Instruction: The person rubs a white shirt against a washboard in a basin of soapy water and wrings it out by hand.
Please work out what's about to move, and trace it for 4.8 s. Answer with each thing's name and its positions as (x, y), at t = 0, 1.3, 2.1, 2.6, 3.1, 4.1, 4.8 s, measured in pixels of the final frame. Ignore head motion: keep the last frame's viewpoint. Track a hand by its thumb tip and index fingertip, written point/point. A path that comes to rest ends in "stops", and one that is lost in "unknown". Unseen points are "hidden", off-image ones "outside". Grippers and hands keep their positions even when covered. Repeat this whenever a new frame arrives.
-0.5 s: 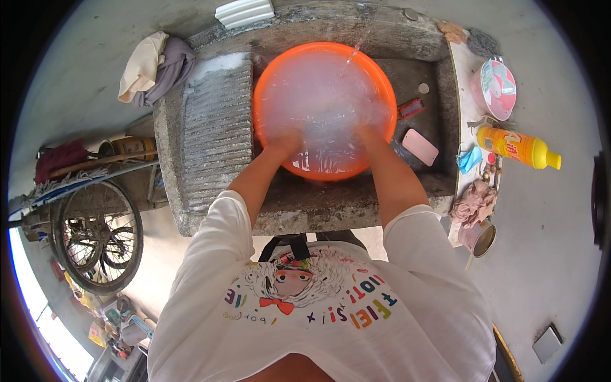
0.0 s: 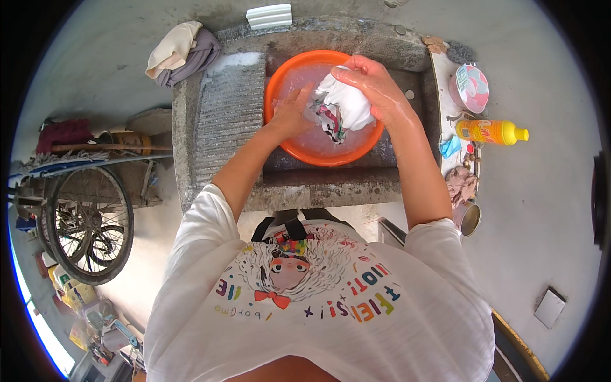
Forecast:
white shirt with colorful print: (342, 103) (240, 134) (236, 113) (240, 115) (271, 130) (313, 109) (324, 80)
left hand: (313, 122)/(306, 83) (229, 143)/(227, 132) (227, 92)/(225, 91) (242, 102)/(235, 91) (269, 118)/(274, 114) (286, 84)/(278, 80) (385, 129)/(396, 117)
right hand: (336, 69)/(339, 73) (236, 148)/(239, 136) (235, 90)/(240, 88) (244, 88)/(251, 83) (296, 108)/(282, 94) (330, 75)/(320, 71) (328, 95)/(319, 99)

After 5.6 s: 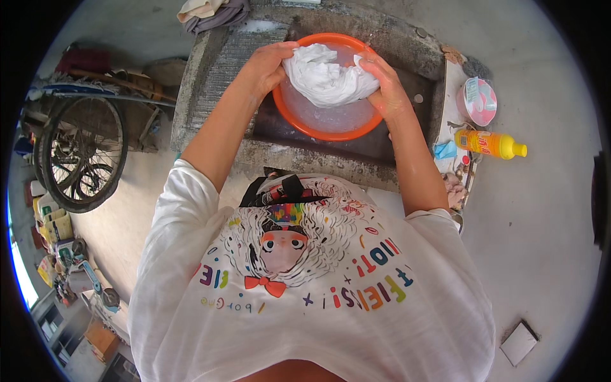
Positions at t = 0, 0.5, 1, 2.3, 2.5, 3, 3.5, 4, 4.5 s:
white shirt with colorful print: (327, 78) (329, 60) (346, 66) (343, 20) (309, 51) (323, 82) (330, 83) (330, 83) (338, 28)
left hand: (292, 48)/(299, 44) (305, 27)/(310, 16) (349, 59)/(339, 23) unknown
right hand: (365, 60)/(357, 55) (371, 42)/(360, 46) outside unknown

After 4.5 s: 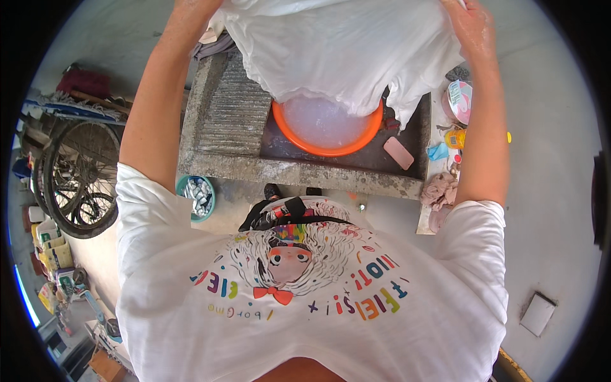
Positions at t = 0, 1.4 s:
white shirt with colorful print: (336, 50) (328, 107)
left hand: outside (315, 137)/(317, 128)
right hand: outside (354, 120)/(356, 113)

